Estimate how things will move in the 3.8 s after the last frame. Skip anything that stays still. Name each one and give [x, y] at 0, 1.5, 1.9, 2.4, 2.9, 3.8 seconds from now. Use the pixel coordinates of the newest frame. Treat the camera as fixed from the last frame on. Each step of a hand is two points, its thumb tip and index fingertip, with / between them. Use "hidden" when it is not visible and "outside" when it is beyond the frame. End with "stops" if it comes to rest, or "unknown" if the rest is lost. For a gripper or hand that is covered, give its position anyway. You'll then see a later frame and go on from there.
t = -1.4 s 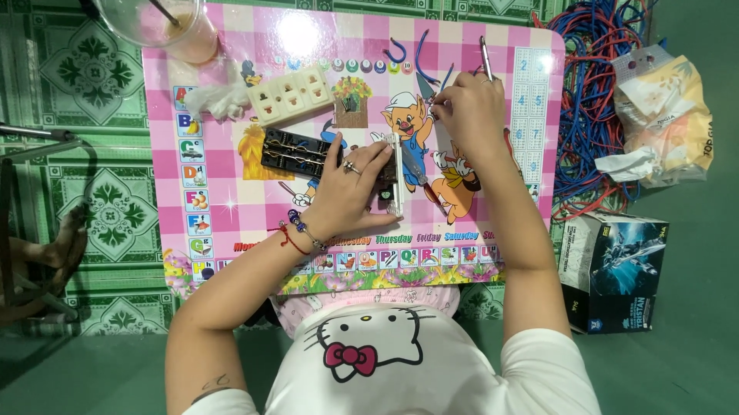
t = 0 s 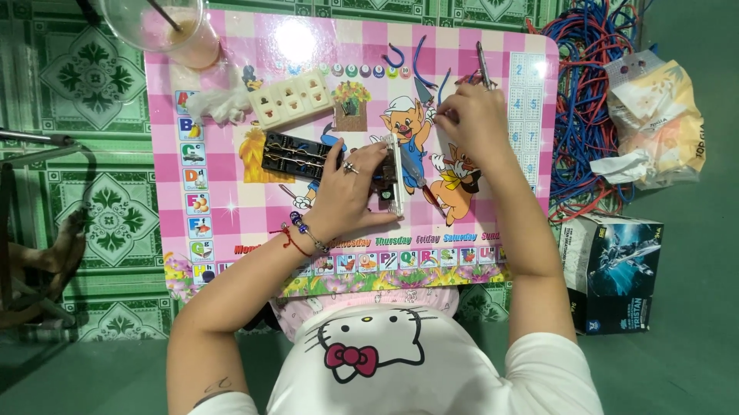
small metal screw: hidden [424, 107] [420, 122] [385, 173] hidden hidden
right hand: [439, 116]/[439, 114] [422, 107]/[435, 101] [421, 124]/[422, 125] [393, 173]/[394, 173] [387, 173]/[390, 179] [391, 175]/[393, 171]

